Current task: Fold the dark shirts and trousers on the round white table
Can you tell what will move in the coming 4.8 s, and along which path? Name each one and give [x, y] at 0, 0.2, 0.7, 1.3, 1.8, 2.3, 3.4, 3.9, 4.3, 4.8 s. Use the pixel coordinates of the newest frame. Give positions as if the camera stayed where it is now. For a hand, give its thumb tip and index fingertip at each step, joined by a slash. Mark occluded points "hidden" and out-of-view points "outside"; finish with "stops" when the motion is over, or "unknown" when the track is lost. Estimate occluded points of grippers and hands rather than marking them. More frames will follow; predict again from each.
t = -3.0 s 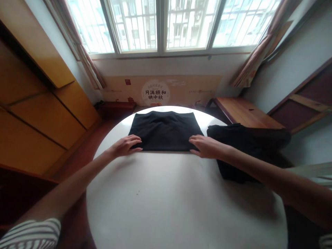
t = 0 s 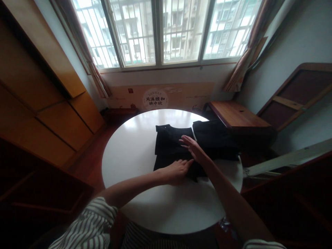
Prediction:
black polo shirt: [174, 151] [173, 150] [173, 154] [176, 152] [175, 153] [175, 154] [177, 150] [177, 150] [174, 154] [164, 168]
left hand: [187, 177]/[197, 161] [168, 170]/[174, 171] [163, 131]/[163, 132] [171, 130]/[173, 122] [172, 131]/[174, 130] [178, 133]/[186, 130] [163, 125]/[163, 124] [162, 130]/[157, 125] [162, 156]/[156, 145] [158, 146]/[162, 140]
right hand: [183, 137]/[181, 135] [173, 153]/[177, 137] [174, 156]/[169, 141] [188, 144]/[186, 135] [179, 149]/[181, 135] [180, 147]/[178, 142] [186, 141]/[187, 132] [183, 141]/[186, 132] [179, 146]/[181, 138] [175, 148]/[173, 142]

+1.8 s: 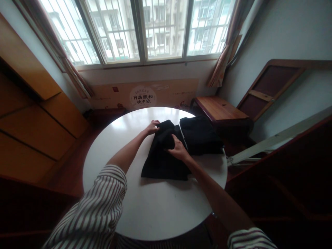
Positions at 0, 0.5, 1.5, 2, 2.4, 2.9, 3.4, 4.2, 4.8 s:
black polo shirt: [164, 152] [164, 154] [165, 149] [165, 149] [163, 154] [153, 170] [154, 166] [154, 165] [158, 164]
left hand: [160, 129]/[162, 128] [166, 132]/[173, 128] [150, 124]/[150, 123] [149, 130]/[144, 125] [150, 157]/[144, 146] [145, 147]/[148, 141] [162, 137]/[163, 136] [166, 134]/[161, 136] [163, 128]/[164, 129]
right hand: [167, 148]/[168, 134] [168, 146]/[166, 141] [174, 139]/[175, 130] [170, 140]/[173, 130] [167, 146]/[169, 136] [163, 148]/[161, 142] [167, 142]/[169, 133] [170, 167]/[169, 158] [169, 150]/[173, 146]

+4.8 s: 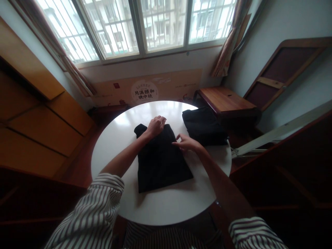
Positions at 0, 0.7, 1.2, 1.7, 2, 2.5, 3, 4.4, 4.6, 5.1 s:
left hand: [165, 122]/[166, 123] [143, 123]/[143, 127] [144, 122]/[144, 126] [158, 131]/[161, 127] [167, 128]/[167, 128] [168, 125]/[167, 126] [151, 128]/[151, 128] [159, 186]/[161, 183] [159, 187]/[159, 187] [170, 186]/[172, 177]
right hand: [172, 144]/[175, 139] [157, 157]/[155, 144] [159, 159]/[156, 147] [167, 139]/[169, 134] [167, 136]/[167, 132] [176, 163]/[177, 153] [181, 168]/[177, 149] [164, 130]/[165, 130] [165, 126]/[166, 128] [165, 127]/[167, 127]

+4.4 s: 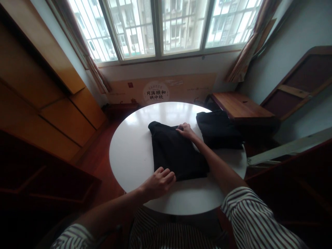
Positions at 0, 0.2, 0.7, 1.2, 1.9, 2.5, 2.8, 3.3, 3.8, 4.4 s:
black polo shirt: [176, 151] [176, 151] [175, 151] [175, 150] [174, 150] [175, 154] [175, 153] [176, 154] [175, 153] [171, 112]
left hand: [172, 180]/[174, 178] [172, 181]/[171, 181] [183, 181]/[185, 173] [193, 177]/[199, 171] [197, 178]/[200, 175] [166, 183]/[167, 172] [156, 185]/[165, 178] [151, 149]/[153, 148] [165, 128]/[160, 128] [157, 97]/[152, 89]
right hand: [177, 129]/[177, 130] [179, 125]/[179, 127] [179, 126]/[180, 126] [182, 124]/[181, 124] [155, 144]/[150, 137] [154, 139]/[151, 136] [154, 138]/[151, 136] [171, 130]/[174, 125] [177, 133]/[180, 131] [184, 103]/[188, 97]

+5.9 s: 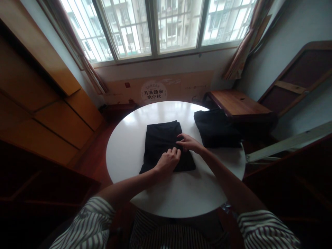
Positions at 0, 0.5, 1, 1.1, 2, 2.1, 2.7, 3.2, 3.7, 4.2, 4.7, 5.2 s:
left hand: [174, 157]/[178, 153] [180, 164]/[185, 160] [181, 164]/[186, 161] [182, 158]/[184, 155] [155, 123]/[155, 125] [155, 124]/[156, 124] [186, 171]/[184, 172] [172, 166]/[171, 166] [161, 172]/[159, 170] [158, 180]/[159, 169] [158, 177]/[160, 174] [153, 121]/[151, 119]
right hand: [175, 142]/[176, 138] [171, 134]/[175, 135] [176, 118]/[177, 120] [175, 122]/[179, 121] [183, 150]/[188, 157] [184, 151]/[190, 158] [168, 133]/[168, 127] [168, 130]/[169, 125] [166, 144]/[162, 136] [150, 141]/[151, 134] [148, 133]/[149, 128] [171, 124]/[176, 124]

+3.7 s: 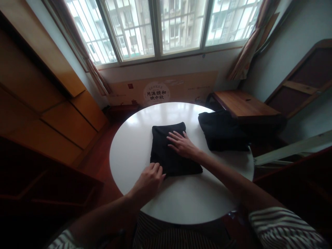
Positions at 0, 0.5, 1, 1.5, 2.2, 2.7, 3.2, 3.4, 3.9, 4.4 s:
black polo shirt: [173, 150] [173, 151] [171, 151] [173, 151] [175, 167] [178, 171] [171, 142] [170, 133] [171, 163] [174, 163]
left hand: [165, 174]/[163, 172] [162, 183]/[163, 172] [162, 181]/[164, 176] [157, 122]/[155, 120] [151, 184]/[157, 184] [165, 156]/[164, 151] [157, 143]/[161, 136] [156, 150]/[164, 143] [167, 159]/[169, 151] [167, 159]/[164, 147]
right hand: [169, 146]/[166, 137] [153, 143]/[154, 136] [151, 135]/[152, 129] [174, 125]/[180, 126] [208, 174]/[198, 171] [181, 159]/[176, 144] [185, 140]/[178, 133] [190, 143]/[176, 137] [173, 164]/[168, 151] [183, 151]/[180, 143]

